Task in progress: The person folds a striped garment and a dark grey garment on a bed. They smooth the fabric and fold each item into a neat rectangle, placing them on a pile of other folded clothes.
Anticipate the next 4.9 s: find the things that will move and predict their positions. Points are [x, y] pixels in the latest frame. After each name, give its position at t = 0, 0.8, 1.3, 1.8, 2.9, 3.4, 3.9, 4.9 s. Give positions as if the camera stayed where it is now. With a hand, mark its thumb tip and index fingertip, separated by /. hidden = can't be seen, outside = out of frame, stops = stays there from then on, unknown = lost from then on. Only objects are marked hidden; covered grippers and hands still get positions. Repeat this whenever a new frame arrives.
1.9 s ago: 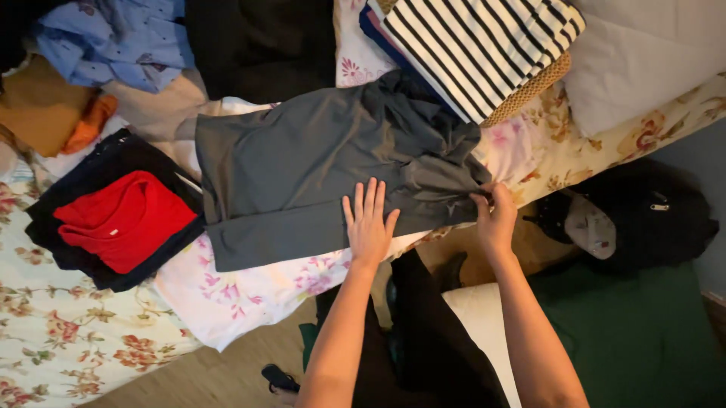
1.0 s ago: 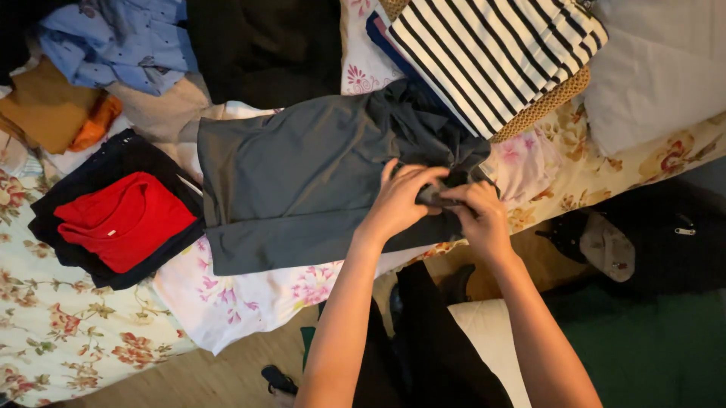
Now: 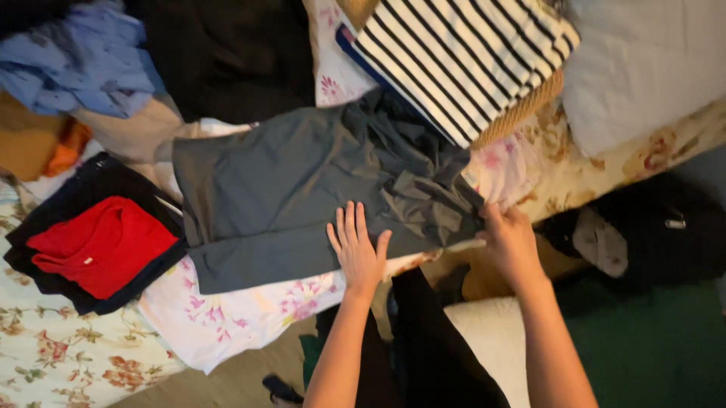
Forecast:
dark grey T-shirt: [321, 193] [311, 195] [312, 192] [310, 189] [317, 191] [323, 191] [313, 204] [302, 204]
left hand: [391, 230]/[362, 204] [397, 202]/[383, 183] [379, 238]/[398, 237] [402, 209]/[370, 200] [405, 233]/[403, 210] [327, 234]/[310, 208] [269, 222]/[250, 197] [196, 152]/[175, 150]
right hand: [479, 237]/[486, 213] [417, 198]/[427, 180] [458, 224]/[445, 227] [447, 213]/[446, 202] [408, 226]/[404, 203] [426, 220]/[437, 190] [321, 232]/[314, 204] [383, 128]/[373, 112]

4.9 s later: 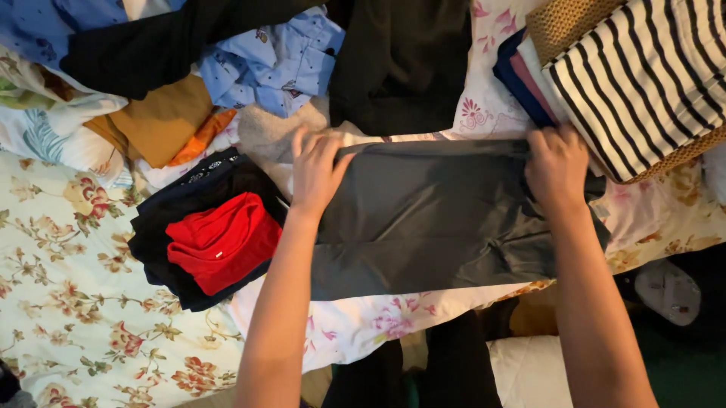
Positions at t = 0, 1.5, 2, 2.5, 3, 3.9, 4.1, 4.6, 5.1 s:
dark grey T-shirt: [448, 215] [442, 229] [455, 236] [469, 239] [488, 237] [493, 243] [487, 244] [499, 245] [485, 242]
left hand: [358, 154]/[342, 148] [331, 197]/[310, 186] [381, 220]/[360, 195] [556, 292]/[570, 264] [558, 268]/[576, 239] [577, 251]/[573, 244] [593, 234]/[559, 237] [600, 235]/[569, 240] [562, 237]/[533, 223]
right hand: [534, 153]/[530, 137] [477, 196]/[501, 170] [491, 204]/[505, 179] [572, 238]/[586, 236] [615, 264]/[606, 256] [610, 247]/[613, 242] [602, 238]/[606, 226] [593, 241]/[605, 218] [613, 227]/[613, 214]

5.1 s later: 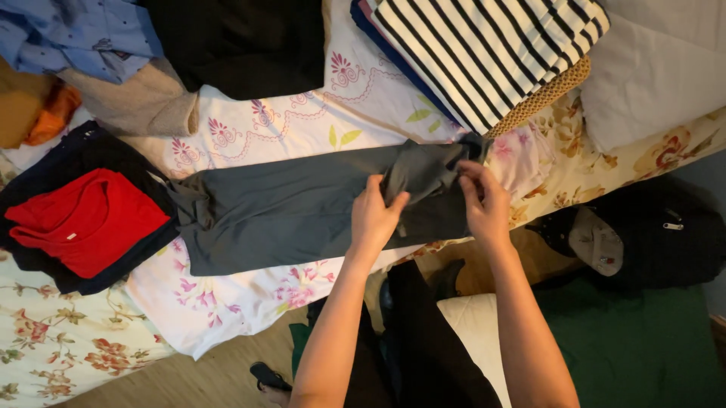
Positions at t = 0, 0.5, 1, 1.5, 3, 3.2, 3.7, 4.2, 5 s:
dark grey T-shirt: [332, 206] [330, 205] [330, 205] [328, 207] [331, 212] [332, 211] [326, 217] [312, 214] [313, 211]
left hand: [408, 195]/[386, 182] [400, 202]/[371, 161] [395, 186]/[383, 142] [411, 187]/[413, 160] [387, 161]/[374, 140] [398, 183]/[391, 152] [317, 208]/[306, 181] [198, 207]/[171, 174] [171, 216]/[165, 205]
right hand: [462, 180]/[460, 166] [446, 185]/[455, 182] [436, 183]/[447, 185] [416, 186]/[419, 157] [507, 163]/[496, 153] [412, 178]/[414, 150] [341, 219]/[348, 189] [198, 268]/[206, 233] [183, 273]/[179, 253]

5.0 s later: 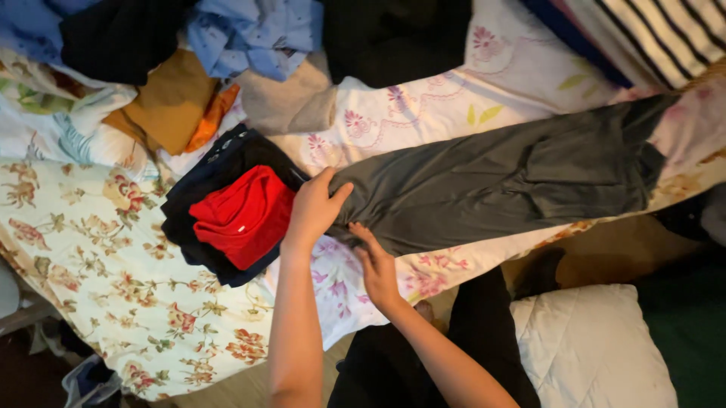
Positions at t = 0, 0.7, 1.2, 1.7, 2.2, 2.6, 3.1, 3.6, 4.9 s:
dark grey T-shirt: [493, 179] [586, 177] [610, 160] [599, 169] [608, 173] [548, 142] [469, 163] [467, 177] [464, 172]
left hand: [353, 189]/[340, 181] [690, 125]/[651, 111] [560, 165]/[535, 145] [519, 170]/[500, 163] [563, 173]/[552, 172] [638, 252]/[694, 208] [505, 221]/[491, 213] [446, 225]/[436, 231] [447, 176]/[420, 155]
right hand: [355, 247]/[350, 228] [648, 214]/[644, 198] [708, 193]/outside [675, 134]/[701, 102] [595, 168]/[612, 135] [570, 162]/[552, 141] [527, 191]/[532, 179] [526, 198]/[545, 181] [458, 172]/[457, 142]

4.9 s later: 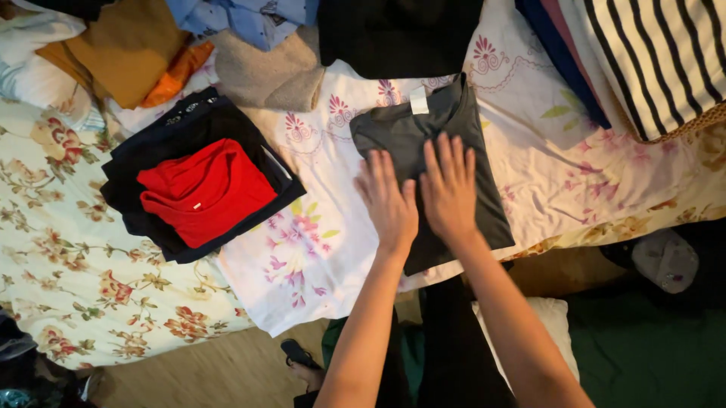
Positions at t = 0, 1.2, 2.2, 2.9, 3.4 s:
dark grey T-shirt: [429, 176] [466, 110] outside outside outside
left hand: [411, 178]/[386, 153] [398, 151]/[401, 160] outside outside outside
right hand: [423, 175]/[426, 144] [519, 164]/[520, 160] outside outside outside

